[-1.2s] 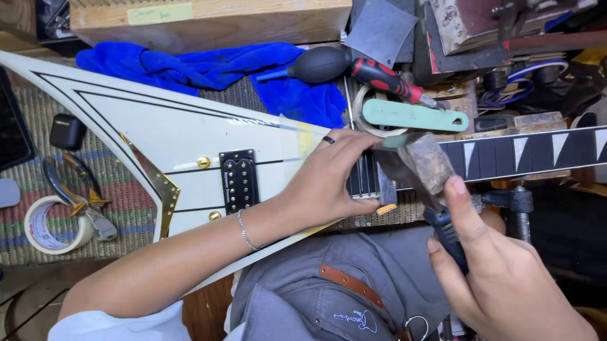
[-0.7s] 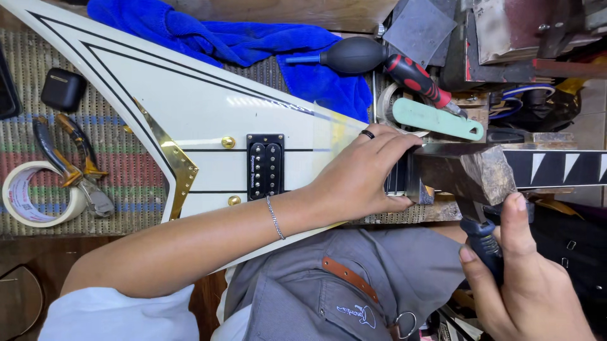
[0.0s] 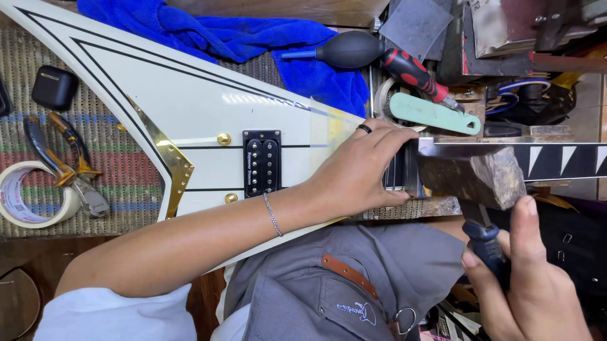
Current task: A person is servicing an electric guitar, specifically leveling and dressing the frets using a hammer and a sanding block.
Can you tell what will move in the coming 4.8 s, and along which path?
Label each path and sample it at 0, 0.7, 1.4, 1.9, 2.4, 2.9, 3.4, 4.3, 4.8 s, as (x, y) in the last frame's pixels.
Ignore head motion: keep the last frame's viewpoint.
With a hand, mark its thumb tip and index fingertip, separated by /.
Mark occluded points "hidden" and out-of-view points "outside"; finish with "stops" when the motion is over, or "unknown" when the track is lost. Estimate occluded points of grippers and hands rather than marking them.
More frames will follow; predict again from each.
steel hammer with dark blue handle: (474, 199) (465, 200) (428, 267) (406, 236) (402, 240) (401, 236) (399, 238) (435, 268) (477, 169)
rectangular metal block: (416, 169) (420, 173) (333, 122) (237, 162) (242, 159) (349, 188) (427, 177) (422, 176) (422, 179)
left hand: (406, 201)/(415, 136) (404, 202)/(415, 138) (355, 174)/(331, 88) (259, 201)/(241, 121) (228, 172)/(248, 132) (341, 219)/(353, 144) (412, 205)/(429, 142) (403, 200)/(422, 144) (407, 205)/(411, 151)
right hand: (473, 269)/(537, 196) (480, 272)/(503, 237) (440, 306)/(465, 242) (412, 263)/(430, 213) (404, 258)/(423, 213) (405, 262)/(422, 213) (402, 265)/(424, 218) (443, 316)/(475, 251) (468, 241)/(545, 169)

